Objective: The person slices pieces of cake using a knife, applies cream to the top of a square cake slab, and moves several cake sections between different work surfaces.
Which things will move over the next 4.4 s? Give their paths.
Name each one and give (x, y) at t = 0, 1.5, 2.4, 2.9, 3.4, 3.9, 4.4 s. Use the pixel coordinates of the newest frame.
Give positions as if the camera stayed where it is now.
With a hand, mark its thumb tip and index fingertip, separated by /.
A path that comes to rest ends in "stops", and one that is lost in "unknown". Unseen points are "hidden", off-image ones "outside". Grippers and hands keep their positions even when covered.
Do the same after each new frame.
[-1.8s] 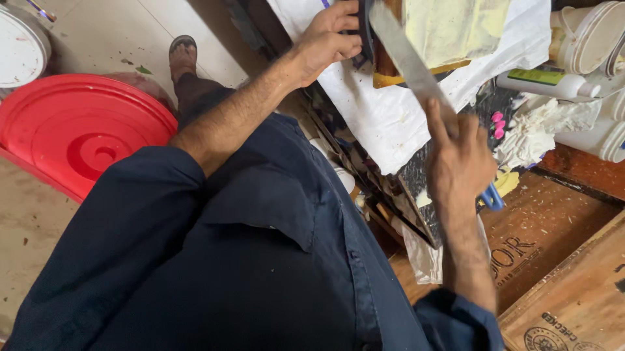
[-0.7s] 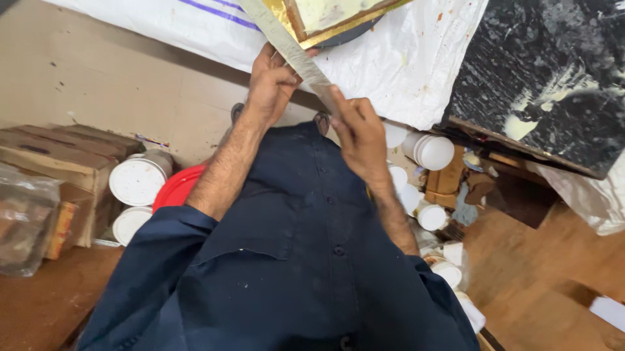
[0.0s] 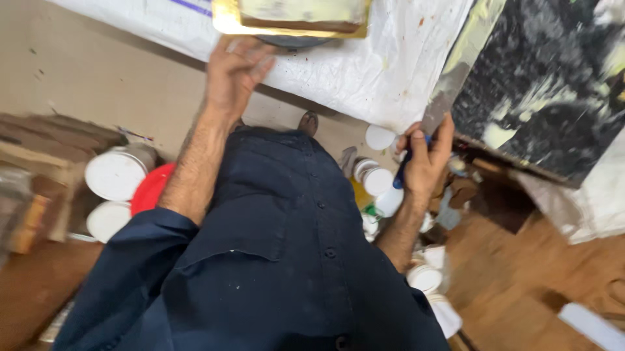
long palette knife with blue handle: (446, 88) (582, 132) (491, 153) (442, 107) (531, 123) (419, 136) (508, 125)
square frosted cake on gold board: (295, 12) (297, 24) outside stops
round dark grey cake turntable: (293, 37) hidden outside stops
white woven sack sheet with blue print: (332, 63) (332, 63) (332, 63) outside outside outside outside
left hand: (248, 57)/(243, 24) (228, 30)/(238, 24) (327, 100)/(333, 84) (330, 88)/(323, 81) (326, 79)/(325, 74) (341, 72)/(341, 62) (356, 89)/(351, 82)
right hand: (419, 132)/(447, 106) (553, 169)/(554, 164) (477, 179)/(473, 177) (435, 146)/(442, 136) (518, 134)/(535, 131) (418, 175)/(430, 163) (474, 148)/(491, 142)

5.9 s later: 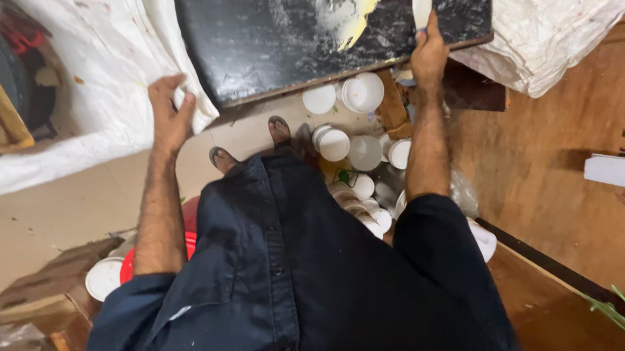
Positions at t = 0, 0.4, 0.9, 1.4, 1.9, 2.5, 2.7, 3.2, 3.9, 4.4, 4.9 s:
long palette knife with blue handle: (422, 14) (292, 68) (395, 5) (394, 54) (266, 74) outside outside outside outside (379, 28) (348, 39)
white woven sack sheet with blue print: (103, 83) (105, 82) (118, 41) stops
left hand: (191, 96)/(182, 75) (193, 91)/(155, 64) (226, 140)/(183, 70) (217, 123)/(183, 62) (224, 120)/(188, 63) (219, 118)/(193, 69) (215, 119)/(191, 73) (214, 119)/(191, 70) (225, 105)/(192, 51) (221, 102)/(197, 48) (230, 103)/(187, 56)
right hand: (419, 25)/outside (324, 120)/(326, 95) (389, 33)/(407, 15) (385, 91)/(385, 86) (289, 124)/(291, 102) outside outside outside outside (371, 73)/(381, 41) (348, 84)/(353, 65)

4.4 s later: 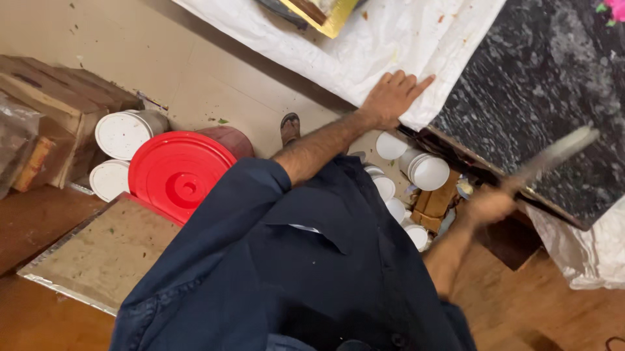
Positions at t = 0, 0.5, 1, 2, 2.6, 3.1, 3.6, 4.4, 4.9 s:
long palette knife with blue handle: (537, 166) (511, 153) (542, 236) (439, 128) outside hidden hidden (490, 109) (502, 63)
left hand: (395, 111)/(436, 72) (400, 117)/(424, 69) (374, 115)/(402, 62) (396, 108)/(412, 60) (400, 122)/(413, 75) (395, 115)/(405, 74) (395, 115)/(406, 73) (341, 138)/(353, 102) (246, 59)/(236, 29)
right hand: (498, 185)/(531, 174) (482, 179)/(493, 169) (515, 239)/(526, 239) (423, 177)/(444, 162) (606, 123)/(586, 124) unknown

